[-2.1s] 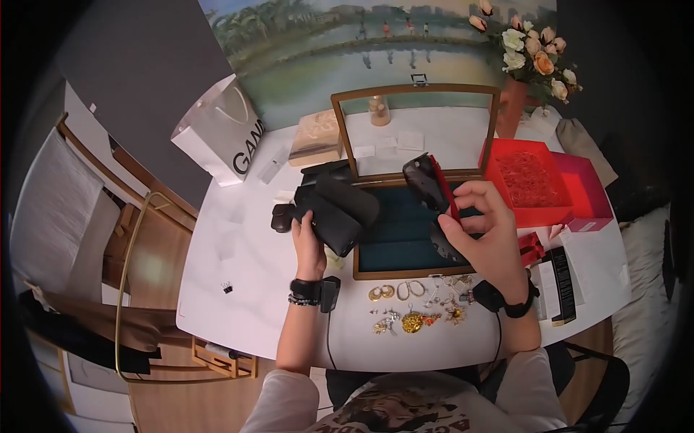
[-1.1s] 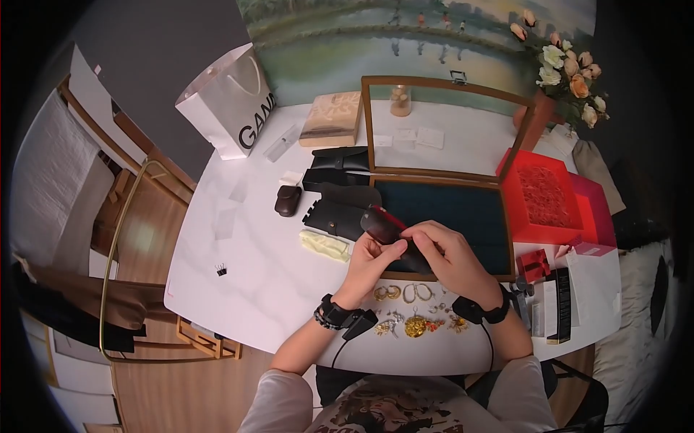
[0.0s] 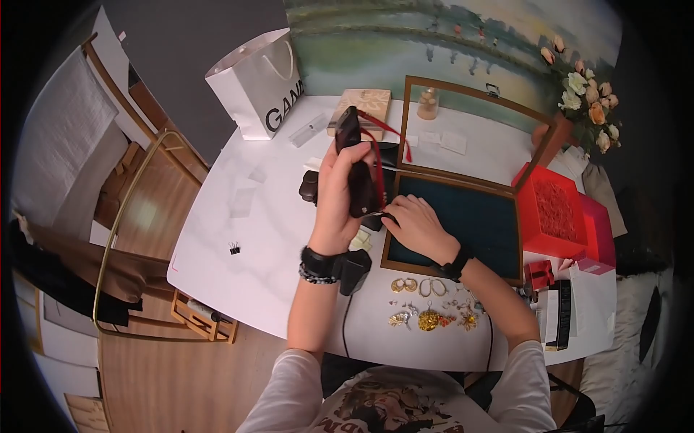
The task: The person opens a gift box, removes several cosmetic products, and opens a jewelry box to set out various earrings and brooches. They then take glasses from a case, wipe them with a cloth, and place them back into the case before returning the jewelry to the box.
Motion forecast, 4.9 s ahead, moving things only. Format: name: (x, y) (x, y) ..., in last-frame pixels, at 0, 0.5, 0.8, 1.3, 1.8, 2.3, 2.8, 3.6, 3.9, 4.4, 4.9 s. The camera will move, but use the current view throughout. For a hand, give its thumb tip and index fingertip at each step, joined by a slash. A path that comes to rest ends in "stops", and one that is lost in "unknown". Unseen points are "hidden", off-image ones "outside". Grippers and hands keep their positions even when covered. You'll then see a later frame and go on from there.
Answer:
black sunglasses with red arms: (359, 162) (375, 160) (399, 167) (465, 216) (465, 215) (484, 231) (482, 243) (485, 234) (488, 231) (483, 236) (482, 227)
pale yellow cleaning cloth: (359, 239) (400, 224) (432, 212) (492, 206) (510, 217) (508, 227) (500, 212) (496, 215) (497, 212) (488, 218) (476, 199)
left hand: (362, 142)/(364, 141) (387, 143)/(384, 141) (411, 152)/(401, 138) (493, 211)/(473, 178) (486, 208)/(476, 180) (501, 219)/(497, 198) (486, 203)/(497, 206) (481, 204)/(489, 195) (489, 209)/(493, 200) (496, 210)/(501, 203) (472, 188)/(476, 182)
right hand: (385, 218)/(389, 213) (358, 239)/(361, 237) (440, 217)/(439, 215) (504, 218)/(501, 211) (521, 205)/(518, 199) (524, 204)/(522, 199) (509, 211)/(518, 202) (493, 213)/(483, 205) (501, 208)/(487, 200) (492, 219)/(472, 226) (487, 225)/(479, 222)

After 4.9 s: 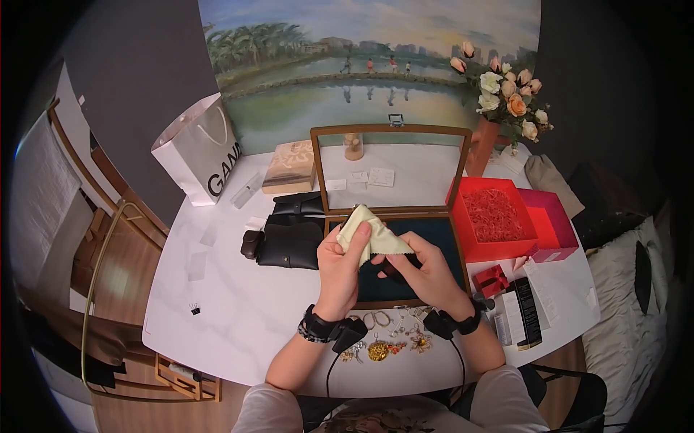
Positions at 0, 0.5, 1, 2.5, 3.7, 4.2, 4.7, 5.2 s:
black sunglasses with red arms: (384, 258) (382, 254) (385, 251) (389, 229) (390, 234) stops
pale yellow cleaning cloth: (369, 234) (361, 232) (372, 234) (391, 226) (372, 239) (365, 237) (365, 233) (378, 241)
left hand: (364, 225)/(371, 217) (349, 220)/(366, 217) (364, 223)/(378, 213) (367, 228)/(384, 210) (361, 232)/(376, 218) (357, 226)/(370, 217) (353, 224)/(372, 215) (363, 227)/(380, 220)
right hand: (389, 254)/(383, 252) (388, 257)/(382, 252) (389, 253)/(388, 252) (406, 242)/(419, 202) (396, 250)/(409, 208) (388, 256)/(406, 210) (388, 257)/(401, 213) (394, 254)/(406, 212)

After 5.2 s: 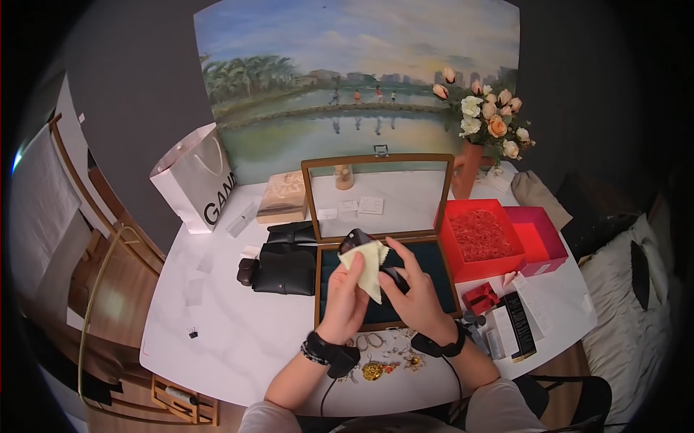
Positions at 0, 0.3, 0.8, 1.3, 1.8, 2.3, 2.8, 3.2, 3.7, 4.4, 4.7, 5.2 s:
black sunglasses with red arms: (375, 262) (373, 266) (380, 257) (379, 258) (351, 271) (385, 232) (381, 223) (366, 239) (366, 237) (373, 230) (362, 240) (357, 244)
pale yellow cleaning cloth: (365, 265) (361, 262) (363, 260) (362, 261) (317, 252) (353, 260) (368, 266) (364, 271) (358, 266) (360, 263) (359, 265) (353, 267)
left hand: (351, 253)/(366, 246) (353, 255)/(366, 248) (361, 258)/(374, 248) (354, 254)/(371, 248) (305, 241)/(326, 234) (349, 254)/(363, 243) (339, 259)/(369, 241) (361, 266)/(368, 264) (350, 256)/(360, 250) (347, 256)/(367, 250) (359, 257)/(371, 252) (340, 251)/(345, 243)
right hand: (380, 276)/(390, 238) (373, 284)/(384, 242) (388, 270)/(402, 230) (393, 270)/(403, 234) (382, 287)/(386, 282) (392, 275)/(397, 281) (398, 264)/(393, 265) (383, 286)/(387, 281) (381, 285)/(387, 278) (386, 273)/(389, 270) (380, 281)/(385, 278) (375, 288)/(379, 280)

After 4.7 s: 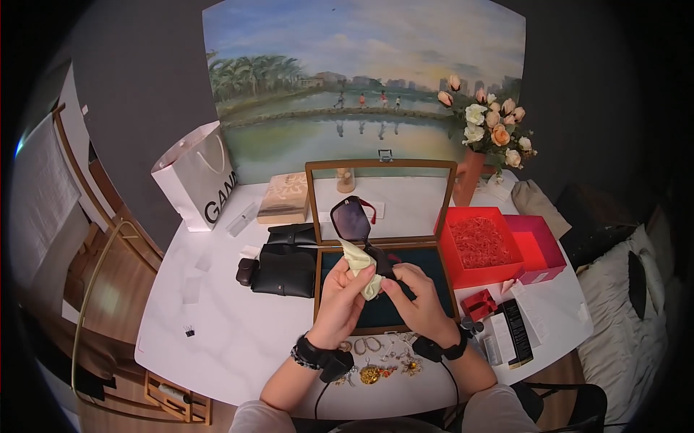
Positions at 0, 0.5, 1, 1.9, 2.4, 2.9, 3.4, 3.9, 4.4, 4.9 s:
black sunglasses with red arms: (365, 244) (361, 247) (370, 241) (383, 232) (370, 242) (377, 237) (364, 249) (373, 240) (383, 234) (367, 245)
left hand: (362, 261)/(374, 256) (344, 254)/(349, 246) (369, 267)/(374, 253) (362, 266)/(376, 250) (351, 259)/(368, 256) (354, 258)/(369, 248) (360, 267)/(376, 266) (348, 256)/(372, 250) (350, 261)/(372, 250) (365, 265)/(374, 257)
right hand: (382, 285)/(387, 282) (378, 292)/(381, 284) (384, 285)/(385, 282) (394, 276)/(391, 277) (385, 284)/(388, 284) (388, 281)/(389, 282) (380, 291)/(380, 289) (385, 284)/(388, 282) (394, 276)/(393, 278) (382, 287)/(386, 286)

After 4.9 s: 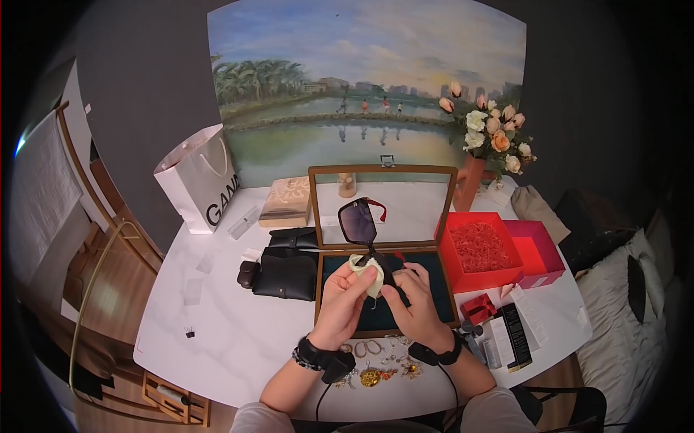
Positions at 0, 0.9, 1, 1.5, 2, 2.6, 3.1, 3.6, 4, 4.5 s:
black sunglasses with red arms: (370, 248) (373, 243) (381, 240) (423, 283) (433, 279) (434, 276) (434, 279) (413, 287) (413, 288) (408, 286)
pale yellow cleaning cloth: (369, 274) (367, 276) (366, 277) (398, 300) (394, 303) (408, 275) (395, 288) (396, 301) (389, 288) (387, 275)
left hand: (367, 267)/(376, 260) (359, 267)/(374, 265) (359, 265)/(375, 264) (402, 297)/(411, 298) (408, 308)/(414, 308) (414, 305)/(416, 268) (402, 297)/(403, 271) (403, 293)/(409, 295) (393, 284)/(398, 291) (381, 276)/(395, 264)
right hand: (384, 289)/(387, 289) (384, 291)/(390, 286) (387, 286)/(396, 280) (428, 255)/(411, 254) (451, 249)/(430, 249) (450, 249)/(434, 244) (455, 252)/(439, 244) (411, 268)/(415, 277) (417, 267)/(419, 277) (408, 265)/(408, 277)

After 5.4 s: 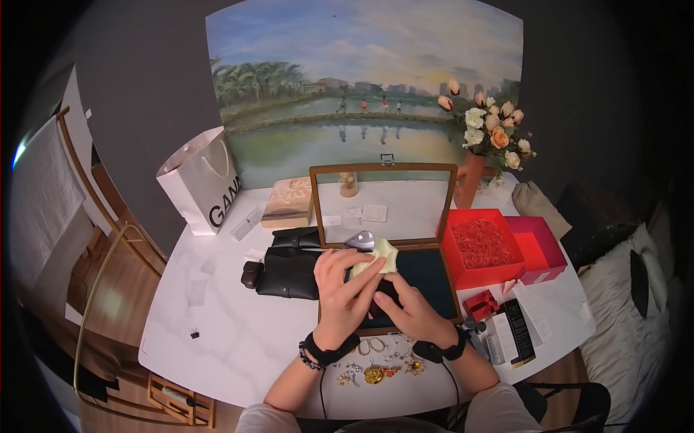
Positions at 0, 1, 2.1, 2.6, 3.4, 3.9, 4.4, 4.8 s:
black sunglasses with red arms: (371, 271) (380, 268) (375, 276) (380, 271) (384, 269) (369, 288) (376, 282) (367, 290)
pale yellow cleaning cloth: (377, 259) (361, 269) (366, 285) (382, 259) (317, 255) (342, 294) (325, 329) hidden
left hand: (372, 274)/(379, 258) (350, 257)/(371, 252) (362, 257)/(376, 253) (370, 275)/(383, 252) (304, 245)/(315, 239) (331, 273)/(346, 277) (317, 316)/(319, 314) (359, 273)/(361, 249)
right hand: (378, 294)/(374, 280) (386, 284)/(379, 274) (380, 292)/(377, 281) (389, 280)/(382, 270) (402, 272)/(379, 275) (372, 318)/(365, 297) (397, 296)/(376, 282) (379, 317)/(368, 289)

